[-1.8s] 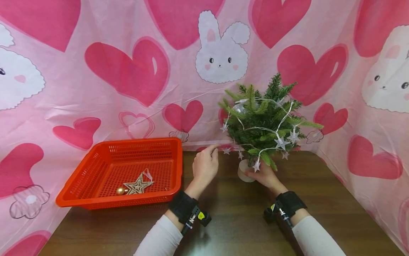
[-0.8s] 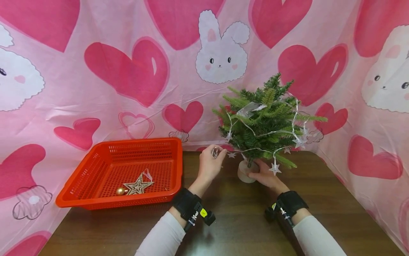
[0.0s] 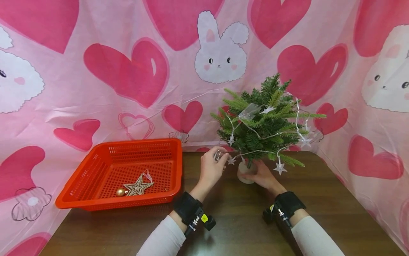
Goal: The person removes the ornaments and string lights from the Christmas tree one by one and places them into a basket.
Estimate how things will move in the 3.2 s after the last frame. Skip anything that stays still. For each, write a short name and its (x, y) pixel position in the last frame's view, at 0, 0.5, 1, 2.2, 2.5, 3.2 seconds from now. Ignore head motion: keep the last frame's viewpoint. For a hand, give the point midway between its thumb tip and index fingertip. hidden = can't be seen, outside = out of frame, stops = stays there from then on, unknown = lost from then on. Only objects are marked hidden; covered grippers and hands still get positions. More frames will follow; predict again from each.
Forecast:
star string lights: (231, 140) (233, 141) (236, 143) (246, 145) (246, 145) (261, 139)
left hand: (229, 154) (232, 156) (222, 153) (221, 164) (217, 163) (219, 159)

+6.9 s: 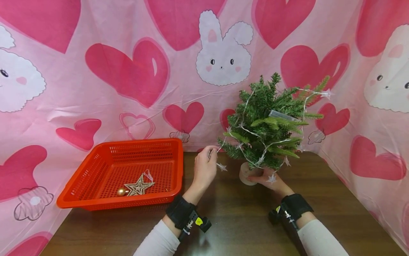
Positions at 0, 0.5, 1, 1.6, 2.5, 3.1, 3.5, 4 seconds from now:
star string lights: (258, 136) (257, 135) (256, 134) (253, 133) (254, 135) (248, 140) (248, 140) (254, 143)
right hand: (251, 167) (252, 171) (252, 169) (250, 165) (252, 176) (248, 174) stops

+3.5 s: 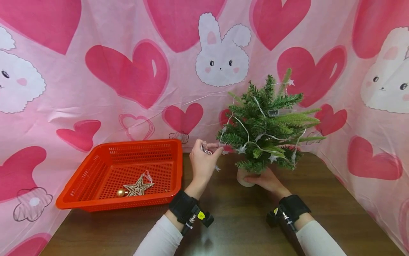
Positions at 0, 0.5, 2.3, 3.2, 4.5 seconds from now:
star string lights: (247, 140) (252, 142) (234, 127) (247, 136) (246, 131)
left hand: (216, 147) (217, 144) (209, 148) (204, 144) (221, 151)

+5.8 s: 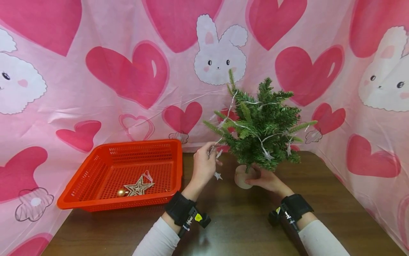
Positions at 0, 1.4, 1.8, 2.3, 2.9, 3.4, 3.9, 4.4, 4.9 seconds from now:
star string lights: (236, 124) (232, 123) (234, 123) (235, 125) (245, 130) (251, 132) (254, 134) (237, 132) (237, 133)
left hand: (219, 148) (209, 138) (204, 134) (204, 134) (194, 134) (194, 137) (203, 141) (214, 147) (217, 151)

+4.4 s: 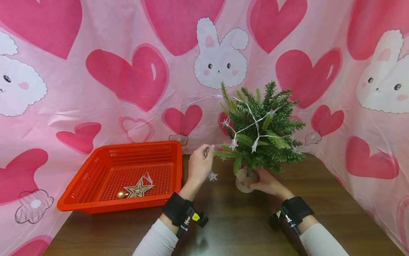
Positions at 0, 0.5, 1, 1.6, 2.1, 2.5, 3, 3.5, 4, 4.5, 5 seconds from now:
star string lights: (237, 134) (237, 135) (237, 135) (243, 136) (247, 138) (246, 136) (244, 137) (244, 137) (242, 139) (242, 137) (243, 135)
left hand: (214, 149) (217, 153) (212, 154) (214, 154) (216, 159) (217, 159) (219, 155) (220, 156) (217, 157) (217, 153) (210, 151)

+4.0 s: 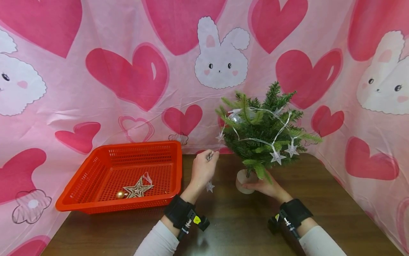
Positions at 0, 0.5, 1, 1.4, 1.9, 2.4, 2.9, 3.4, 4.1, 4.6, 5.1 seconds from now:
star string lights: (243, 140) (243, 138) (244, 136) (244, 136) (244, 135) (244, 135) (245, 134) (251, 142) (249, 149) stops
left hand: (217, 158) (217, 154) (211, 152) (209, 154) (209, 154) (208, 150) (205, 149) (209, 151) (215, 154) (207, 150) (206, 146)
right hand: (245, 175) (247, 180) (247, 180) (248, 181) (249, 183) (246, 179) (245, 175) (246, 178) (247, 182) (248, 182) (244, 180)

